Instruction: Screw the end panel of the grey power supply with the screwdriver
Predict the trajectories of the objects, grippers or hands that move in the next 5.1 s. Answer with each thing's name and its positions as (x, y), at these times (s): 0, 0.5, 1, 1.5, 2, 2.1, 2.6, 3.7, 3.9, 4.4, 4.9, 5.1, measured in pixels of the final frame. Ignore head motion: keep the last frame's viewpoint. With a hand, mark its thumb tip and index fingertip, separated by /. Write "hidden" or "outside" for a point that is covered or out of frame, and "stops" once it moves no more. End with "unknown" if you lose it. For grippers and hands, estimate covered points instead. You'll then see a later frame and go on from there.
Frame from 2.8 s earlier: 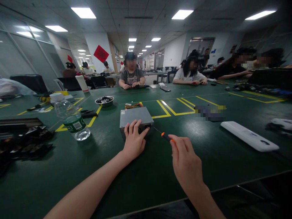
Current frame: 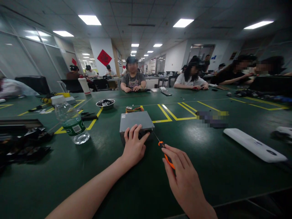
orange and black screwdriver: (164, 148) (160, 145) (163, 149) (165, 148) (164, 148) (162, 148) (164, 147) (169, 147) (168, 148) (167, 149) (169, 148) (179, 149)
left hand: (142, 143)/(149, 133) (142, 142)/(149, 133) (142, 143)/(149, 133) (142, 143)/(149, 133) (142, 143)/(149, 133) (142, 143)/(149, 133) (142, 143)/(149, 133) (145, 143)/(152, 133) (146, 143)/(153, 132) (148, 143)/(153, 132) stops
right hand: (166, 158)/(162, 148) (164, 160)/(157, 147) (166, 160)/(161, 149) (168, 157)/(167, 147) (165, 158)/(166, 148) (164, 160)/(162, 148) (168, 158)/(166, 147) (173, 156)/(173, 150) (171, 157)/(173, 150) (170, 156)/(168, 149) (175, 157)/(173, 150) (189, 160)/(187, 152)

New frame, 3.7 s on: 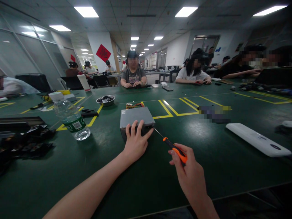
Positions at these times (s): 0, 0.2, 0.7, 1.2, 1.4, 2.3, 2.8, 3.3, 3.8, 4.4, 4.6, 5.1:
orange and black screwdriver: (169, 143) (168, 144) (168, 145) (169, 144) (180, 145) (172, 115) (168, 125) (169, 123) (160, 143) (157, 150) (158, 148) (157, 153)
left hand: (146, 139)/(153, 129) (147, 139)/(153, 128) (149, 140)/(154, 128) (149, 139)/(154, 128) (149, 140)/(154, 128) (127, 124)/(121, 118) (125, 124)/(127, 124) unknown
right hand: (173, 152)/(174, 146) (172, 153)/(173, 146) (170, 153)/(169, 145) (176, 153)/(174, 146) (190, 156)/(188, 148) (173, 117)/(171, 118) (166, 125)/(166, 127) (169, 125)/(166, 127) (158, 144)/(157, 148) (154, 150)/(155, 157) (156, 147)/(156, 154) (155, 155)/(156, 160)

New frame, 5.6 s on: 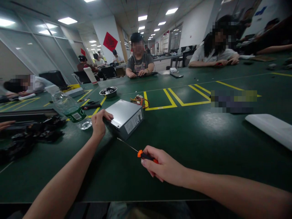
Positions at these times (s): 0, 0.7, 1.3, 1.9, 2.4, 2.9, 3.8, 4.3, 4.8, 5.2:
grey power supply: (123, 119) (123, 119) (130, 115) (131, 113) (131, 112) (138, 114) (132, 114) (133, 112) stops
orange and black screwdriver: (142, 155) (142, 156) (140, 152) (145, 145) (157, 130) (177, 108) (166, 120) (158, 126) (151, 140) (153, 137)
left hand: (103, 111)/(110, 120) (108, 114)/(112, 109) (125, 120)/(122, 110) (126, 121)/(126, 111) (131, 122)/(128, 112) (148, 149)/(156, 138) (134, 129)/(135, 118) (135, 121)/(136, 110) stops
right hand: (141, 161)/(142, 163) (140, 162)/(142, 163) (139, 156)/(141, 161) (142, 142)/(143, 150) (153, 127)/(152, 132) (175, 105)/(173, 109) (164, 116)/(162, 119) (154, 124)/(154, 128) (149, 139)/(150, 145) (150, 135)/(151, 142)

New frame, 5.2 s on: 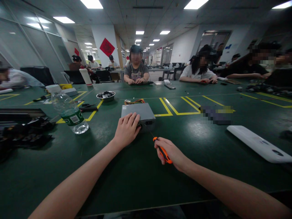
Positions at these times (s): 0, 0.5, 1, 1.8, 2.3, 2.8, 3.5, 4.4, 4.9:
orange and black screwdriver: (157, 142) (158, 142) (153, 137) (149, 147) (154, 143) (154, 140) (148, 145) (151, 143) (151, 142)
right hand: (155, 140)/(156, 147) (156, 140)/(155, 142) (155, 143)/(151, 139) (148, 152)/(150, 148) (155, 148)/(156, 145) (155, 147)/(157, 143) (150, 153)/(147, 144) (152, 151)/(150, 144) (151, 150)/(150, 143)

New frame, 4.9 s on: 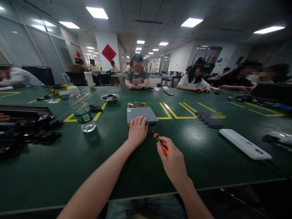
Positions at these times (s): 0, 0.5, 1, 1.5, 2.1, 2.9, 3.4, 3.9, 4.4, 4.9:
orange and black screwdriver: (158, 139) (167, 141) (167, 141) (168, 141) (169, 140) (168, 141) (166, 137) stops
left hand: (147, 126)/(147, 119) (147, 126)/(147, 119) (147, 126)/(147, 119) (147, 126)/(147, 118) (149, 134)/(157, 126) (149, 135)/(157, 126) (150, 135)/(157, 126) (150, 135)/(157, 126) stops
right hand: (159, 145)/(158, 140) (168, 146)/(166, 141) (169, 145)/(167, 140) (169, 145)/(168, 140) (170, 145)/(169, 140) (169, 146)/(165, 142) (169, 145)/(163, 144) (169, 141)/(167, 139) (170, 142)/(168, 136) (172, 142)/(169, 137)

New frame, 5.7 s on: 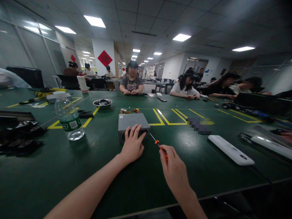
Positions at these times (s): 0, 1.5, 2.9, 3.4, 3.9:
orange and black screwdriver: (159, 145) (157, 146) (157, 145) (158, 148) (150, 148)
left hand: (141, 144)/(146, 133) (145, 143)/(148, 133) (145, 144)/(148, 132) (140, 141)/(145, 132) (135, 136)/(138, 126)
right hand: (162, 152)/(159, 148) (158, 153)/(158, 146) (160, 150)/(159, 147) (163, 154)/(161, 150) (154, 154)/(153, 149)

